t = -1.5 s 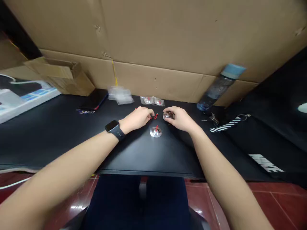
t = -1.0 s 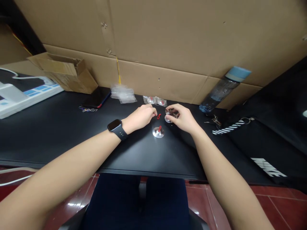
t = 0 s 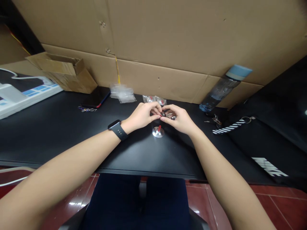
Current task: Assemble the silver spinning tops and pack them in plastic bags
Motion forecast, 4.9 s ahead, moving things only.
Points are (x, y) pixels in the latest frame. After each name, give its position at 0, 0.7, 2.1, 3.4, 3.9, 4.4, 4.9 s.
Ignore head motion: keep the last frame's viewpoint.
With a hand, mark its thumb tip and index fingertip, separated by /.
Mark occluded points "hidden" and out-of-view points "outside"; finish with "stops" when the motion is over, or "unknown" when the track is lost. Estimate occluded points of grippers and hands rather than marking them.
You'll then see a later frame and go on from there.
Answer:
right hand: (162, 118)/(161, 110) (160, 119)/(160, 110) (160, 120)/(159, 111) (160, 119)/(160, 107) (164, 110)/(163, 113) (163, 113)/(163, 111) (162, 112)/(162, 112)

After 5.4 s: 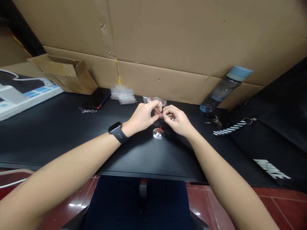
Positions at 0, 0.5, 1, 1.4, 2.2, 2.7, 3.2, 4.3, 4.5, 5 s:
silver spinning top with red stem: (159, 133) (159, 133) (159, 133) (159, 133) (159, 133) (159, 133) (162, 136) (164, 135) (164, 134) (155, 124)
silver spinning top with red stem: (162, 114) (163, 113) (162, 114) (162, 116) (152, 117) (152, 117) (157, 129) (170, 125) (176, 120) (168, 131)
left hand: (160, 116)/(161, 113) (163, 117)/(165, 109) (165, 119)/(165, 114) (166, 122)/(165, 114) (156, 117)/(155, 118) (152, 116)/(152, 118) (162, 136)/(165, 136) (166, 140)/(170, 133) (168, 140)/(171, 140) (157, 123)/(159, 126)
right hand: (163, 116)/(164, 119) (164, 118)/(165, 120) (164, 121)/(165, 122) (162, 124)/(164, 124) (164, 121)/(163, 115) (170, 122)/(167, 117) (170, 122)/(167, 117) (171, 125)/(171, 124) (175, 117)/(176, 117) (168, 134)/(167, 132)

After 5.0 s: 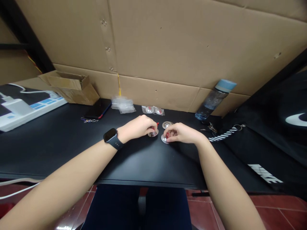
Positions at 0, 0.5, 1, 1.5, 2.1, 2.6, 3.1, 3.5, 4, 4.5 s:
silver spinning top with red stem: (153, 132) (155, 125) (159, 121) (159, 120) (159, 121) stops
silver spinning top with red stem: (166, 138) (165, 133) (162, 121) stops
left hand: (155, 131)/(157, 134) (155, 125)/(156, 125) (160, 121)/(160, 118) (159, 120)/(159, 118) (159, 121)/(159, 119) (158, 124)/(159, 124) (157, 124)/(158, 124) (158, 124)/(159, 123) (156, 123)/(158, 122) (161, 130)/(164, 118)
right hand: (166, 141)/(165, 139) (167, 133)/(167, 135) (163, 122)/(163, 122) (163, 122)/(159, 115) (161, 124)/(158, 116) (158, 129)/(157, 120) (158, 130)/(157, 121) (159, 129)/(158, 120) (159, 128)/(158, 118) (160, 125)/(161, 116)

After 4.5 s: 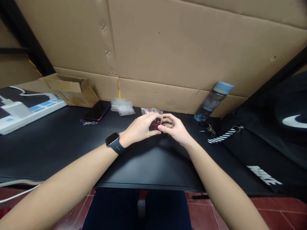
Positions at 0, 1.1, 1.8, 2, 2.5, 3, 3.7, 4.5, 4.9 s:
silver spinning top with red stem: (159, 124) (156, 127) (155, 130) (155, 129) (155, 133) (154, 138) (157, 120) (160, 123) (160, 124)
silver spinning top with red stem: (161, 123) (158, 127) (157, 129) (157, 129) (156, 133) (155, 137) (158, 120) (161, 123) (161, 124)
left hand: (161, 132)/(163, 121) (158, 133)/(161, 126) (157, 134)/(160, 129) (157, 135)/(160, 129) (157, 140)/(158, 134) (153, 143)/(155, 141) (159, 126)/(157, 116) (134, 115)/(136, 113) (130, 115)/(132, 115)
right hand: (159, 127)/(160, 118) (157, 129)/(157, 122) (157, 131)/(155, 125) (157, 131)/(155, 126) (156, 136)/(155, 132) (157, 136)/(155, 133) (158, 132)/(158, 117) stops

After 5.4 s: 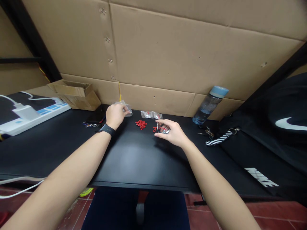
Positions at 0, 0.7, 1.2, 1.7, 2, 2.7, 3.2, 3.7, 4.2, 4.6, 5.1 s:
silver spinning top with red stem: (157, 127) (158, 127) (163, 123) (162, 124) (160, 127) (160, 129) (160, 131) (162, 134) (164, 136) (164, 138) (166, 140)
silver spinning top with red stem: (158, 127) (159, 127) (164, 123) (163, 124) (161, 127) (161, 129) (161, 130) (163, 133) (165, 136) (165, 138) (167, 139)
small clear plastic bag: (126, 109) (140, 113) (157, 135) (158, 147) (161, 146) (160, 147) (160, 147) (161, 147) (160, 146) (157, 147) (157, 148)
left hand: (130, 112)/(127, 112) (140, 107)/(140, 105) (158, 137)/(160, 134) (164, 145)/(157, 152) (163, 148)/(164, 151) (161, 150)/(163, 147) (158, 153)/(162, 146) (158, 152)/(161, 146) stops
right hand: (155, 135)/(155, 122) (155, 135)/(156, 122) (162, 130)/(162, 118) (160, 131)/(161, 119) (159, 134)/(158, 123) (159, 135)/(158, 125) (159, 136)/(156, 127) (159, 136)/(154, 134) (160, 140)/(159, 138) (164, 147)/(157, 136) (167, 146)/(160, 141)

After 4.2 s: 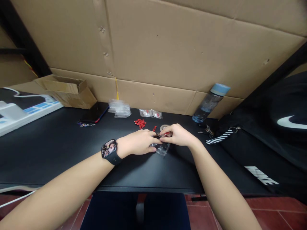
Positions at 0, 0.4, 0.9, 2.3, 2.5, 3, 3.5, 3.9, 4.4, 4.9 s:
silver spinning top with red stem: (165, 135) (164, 138) (166, 139) (168, 142) (168, 142) (167, 142) (167, 143) (166, 142) (166, 143) (164, 139)
silver spinning top with red stem: (166, 135) (165, 137) (167, 139) (169, 140) (168, 141) (168, 141) (167, 142) (167, 141) (167, 141) (165, 139)
left hand: (156, 150)/(162, 144) (157, 150)/(162, 145) (157, 150)/(162, 145) (157, 152)/(163, 146) (157, 152)/(161, 146) (158, 155)/(163, 147) (159, 145)/(156, 146) (157, 147)/(154, 144) (155, 145)/(154, 144) (159, 152)/(163, 148)
right hand: (160, 140)/(159, 138) (164, 147)/(157, 136) (167, 145)/(161, 140) (167, 151)/(163, 143) (167, 151)/(162, 143) (166, 151)/(162, 143) (165, 151)/(161, 144) (166, 151)/(161, 144) (166, 151)/(161, 144) (163, 148)/(160, 140)

